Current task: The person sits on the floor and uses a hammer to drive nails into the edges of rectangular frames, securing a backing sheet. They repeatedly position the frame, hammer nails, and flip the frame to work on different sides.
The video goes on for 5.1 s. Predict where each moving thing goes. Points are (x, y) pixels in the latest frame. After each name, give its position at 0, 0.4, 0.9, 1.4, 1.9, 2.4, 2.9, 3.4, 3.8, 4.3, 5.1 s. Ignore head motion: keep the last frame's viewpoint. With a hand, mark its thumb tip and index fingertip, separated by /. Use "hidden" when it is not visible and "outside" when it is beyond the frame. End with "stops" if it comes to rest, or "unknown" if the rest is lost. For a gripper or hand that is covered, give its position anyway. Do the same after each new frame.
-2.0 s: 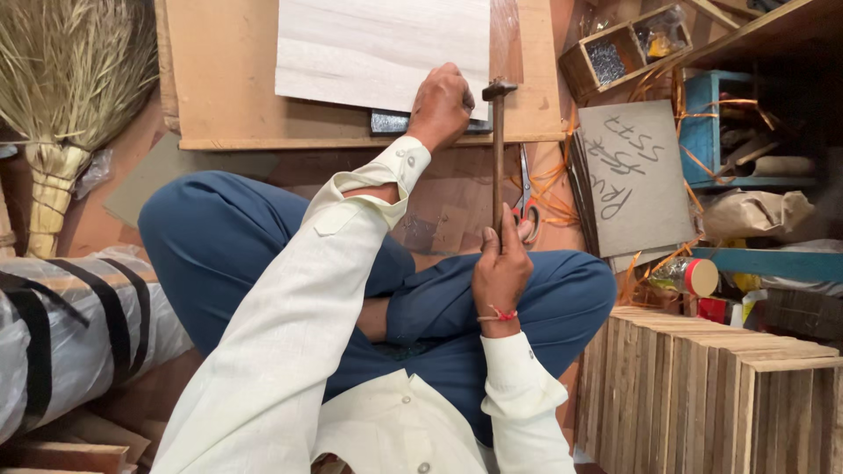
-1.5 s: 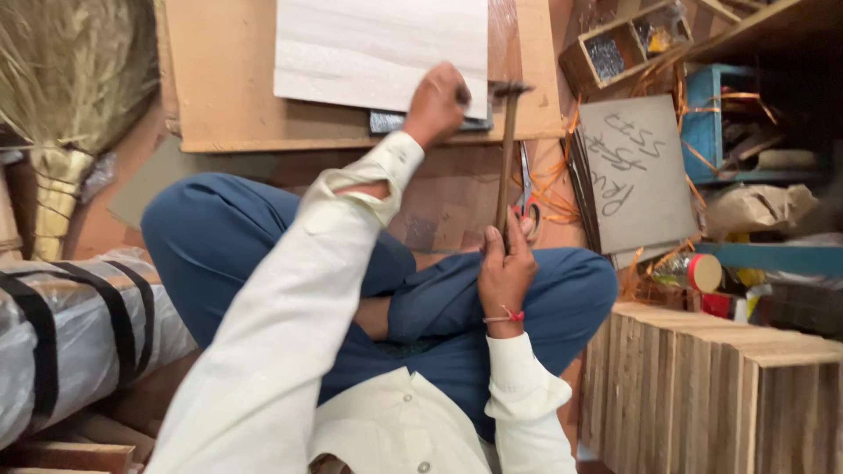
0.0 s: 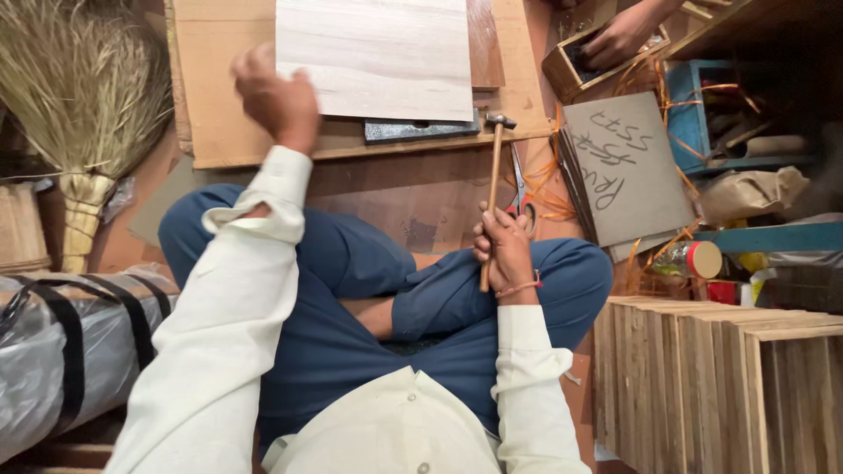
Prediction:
small hammer with wooden handle: (493, 195) (493, 190) (491, 193) (497, 190) (489, 191) (477, 186) (486, 190) (523, 189) (493, 164) (490, 166) (502, 169)
frame with white wood-grain sheet: (374, 53) (407, 61) (424, 80) (441, 94) (441, 94) (441, 94) (441, 94) (427, 75) (421, 70) (420, 67) (416, 59)
left hand: (297, 75)/(269, 54) (327, 112)/(315, 93) (339, 124)/(331, 101) (420, 208)/(423, 204) (427, 218)/(424, 218) (411, 207)/(417, 203) (420, 97)/(429, 99) (427, 106)/(437, 109) (441, 111)/(444, 113) (446, 108)/(447, 114) (438, 108)/(440, 111)
right hand: (490, 215)/(483, 206) (485, 211)/(480, 202) (487, 213)/(480, 201) (505, 209)/(491, 199) (496, 209)/(481, 197) (478, 206)/(467, 193) (487, 209)/(478, 198) (497, 223)/(503, 208) (483, 233)/(487, 217) (491, 234)/(499, 211) (499, 233)/(511, 205)

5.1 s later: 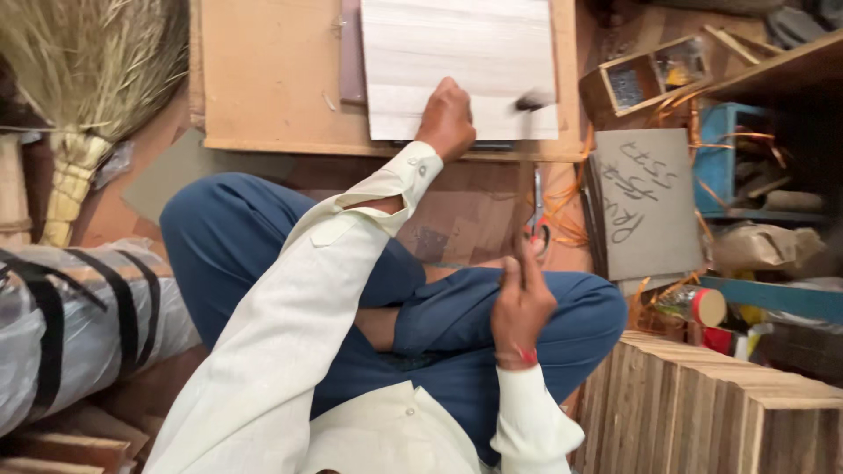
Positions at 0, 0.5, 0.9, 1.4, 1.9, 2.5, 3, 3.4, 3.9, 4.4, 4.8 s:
small hammer with wooden handle: (524, 191) (493, 203) (501, 199) (499, 199) (499, 200) (500, 198) (490, 194) (472, 193) (471, 189) (487, 183) (468, 183)
frame with white wood-grain sheet: (458, 66) (460, 70) (466, 102) (474, 111) (474, 111) (474, 111) (474, 111) (484, 85) (488, 80) (485, 79) (482, 77)
left hand: (463, 113)/(465, 116) (464, 114)/(467, 116) (390, 132)/(391, 110) (430, 228)/(433, 228) (440, 234)/(440, 234) (451, 241)/(452, 234) (370, 143)/(386, 137) (380, 111)/(379, 106) (390, 94)/(404, 94) (396, 107)/(402, 109) (404, 110)/(408, 113)
right hand: (511, 256)/(527, 230) (499, 257)/(510, 236) (494, 249)/(491, 237) (494, 242)/(484, 234) (492, 240)/(483, 229) (492, 238)/(484, 228) (476, 240)/(477, 226) (468, 241)/(478, 224) (472, 246)/(481, 225) (480, 247)/(489, 229) (471, 247)/(479, 226)

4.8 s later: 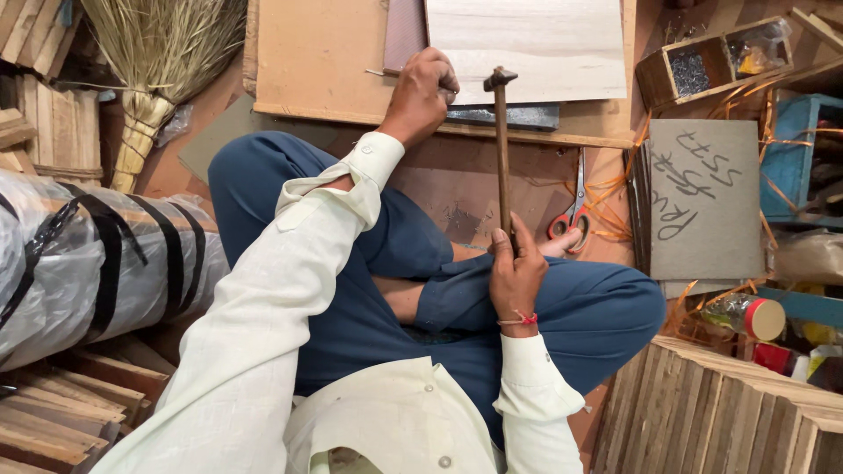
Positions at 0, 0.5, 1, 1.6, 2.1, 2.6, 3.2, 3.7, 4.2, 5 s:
small hammer with wooden handle: (503, 165) (501, 152) (490, 171) (509, 144) (486, 168) (506, 191) (445, 249) (454, 263) stops
frame with white wood-grain sheet: (524, 46) (523, 41) (522, 31) (522, 28) (521, 25) (519, 27) (512, 27) (455, 31) (467, 44) (467, 44)
left hand: (446, 89)/(449, 92) (452, 90)/(455, 94) (448, 73)/(434, 72) (456, 77)/(444, 78) (459, 78)/(446, 78) (454, 80)/(447, 80) (446, 46)/(455, 47) (454, 110)/(462, 113) (433, 161)/(438, 163) (457, 164)/(457, 166)
right hand: (501, 231)/(511, 211) (498, 228)/(510, 205) (495, 224)/(499, 210) (521, 221)/(528, 200) (513, 225)/(522, 205) (507, 246)/(503, 251) (439, 271)/(436, 262) (473, 263)/(482, 250) (535, 185)/(547, 173) (542, 182)/(544, 178)

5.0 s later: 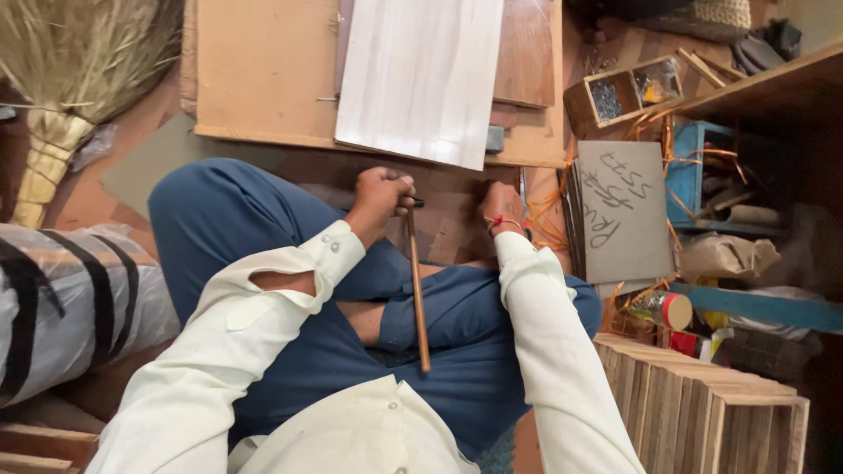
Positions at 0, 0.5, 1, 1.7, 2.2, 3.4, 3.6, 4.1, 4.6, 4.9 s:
frame with white wood-grain sheet: (419, 71) (419, 71) (419, 71) (419, 72) (435, 83) (436, 89) stops
small metal hanging hook: hidden (440, 220) (436, 219) (439, 222) (458, 199) (463, 185) (467, 184) (454, 183) (456, 183) (448, 185)
left hand: (408, 180)/(408, 182) (436, 208)/(438, 201) (433, 197)/(429, 192) (399, 148)/(393, 148) (425, 171)/(428, 171) (424, 180)/(430, 185) (423, 178)/(432, 185) (419, 159)/(435, 178) stops
right hand: (488, 194)/(489, 191) (455, 208)/(455, 204) (444, 203)/(438, 195) (443, 201)/(440, 198) (453, 178)/(448, 177) (447, 179)/(444, 179) (447, 185)/(438, 186) stops

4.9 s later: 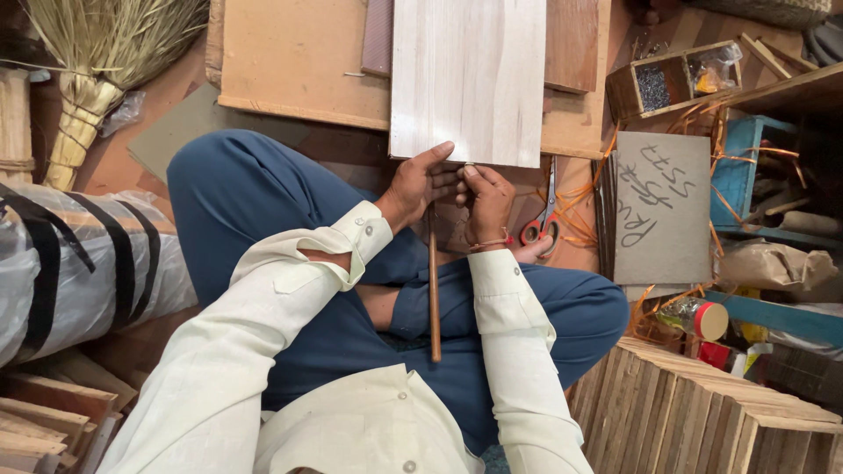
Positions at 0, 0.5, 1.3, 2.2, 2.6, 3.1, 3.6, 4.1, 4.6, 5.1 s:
frame with white wood-grain sheet: (468, 72) (463, 73) (465, 72) (469, 54) (470, 62) (487, 38) (492, 2) (493, 16) (483, 31) (465, 47)
small metal hanging hook: (468, 165) (471, 164) (455, 122) stops
left hand: (446, 144)/(461, 163) (440, 145)/(454, 160) (397, 136)/(392, 132) (381, 72)/(384, 66) (370, 70)/(367, 56) (404, 60)/(419, 69) (474, 37)/(498, 53) (475, 48)/(489, 61) (425, 56)/(426, 90) (412, 114)/(407, 75)
right hand: (469, 167)/(461, 169) (463, 165)/(455, 168) (530, 168)/(534, 161) (526, 151)/(541, 133) (464, 225)/(471, 213) (503, 167)/(509, 159) (481, 116)/(501, 74) (485, 126)/(496, 76) (472, 140)/(516, 105) (517, 136)/(529, 119)

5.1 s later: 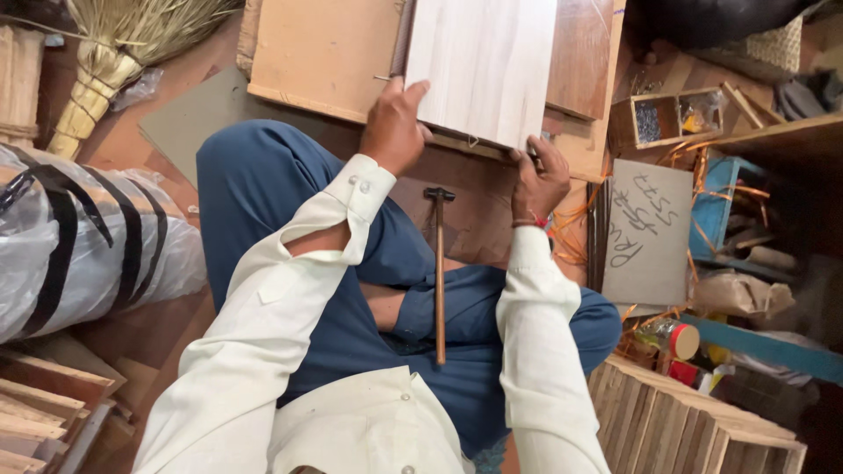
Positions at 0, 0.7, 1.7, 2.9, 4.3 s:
frame with white wood-grain sheet: (479, 63) (478, 60) (480, 61) (470, 92) (475, 25)
small metal hanging hook: (472, 141) (472, 141) (474, 129) (467, 124) (467, 124)
left hand: (424, 122)/(423, 84) (404, 104)/(415, 76) (410, 114)/(418, 81) (384, 95)/(386, 59) (458, 211)/(463, 205)
right hand: (519, 153)/(532, 138) (493, 137)/(494, 138) (476, 135)/(475, 133) (450, 228)/(447, 224) (474, 208)/(465, 211)

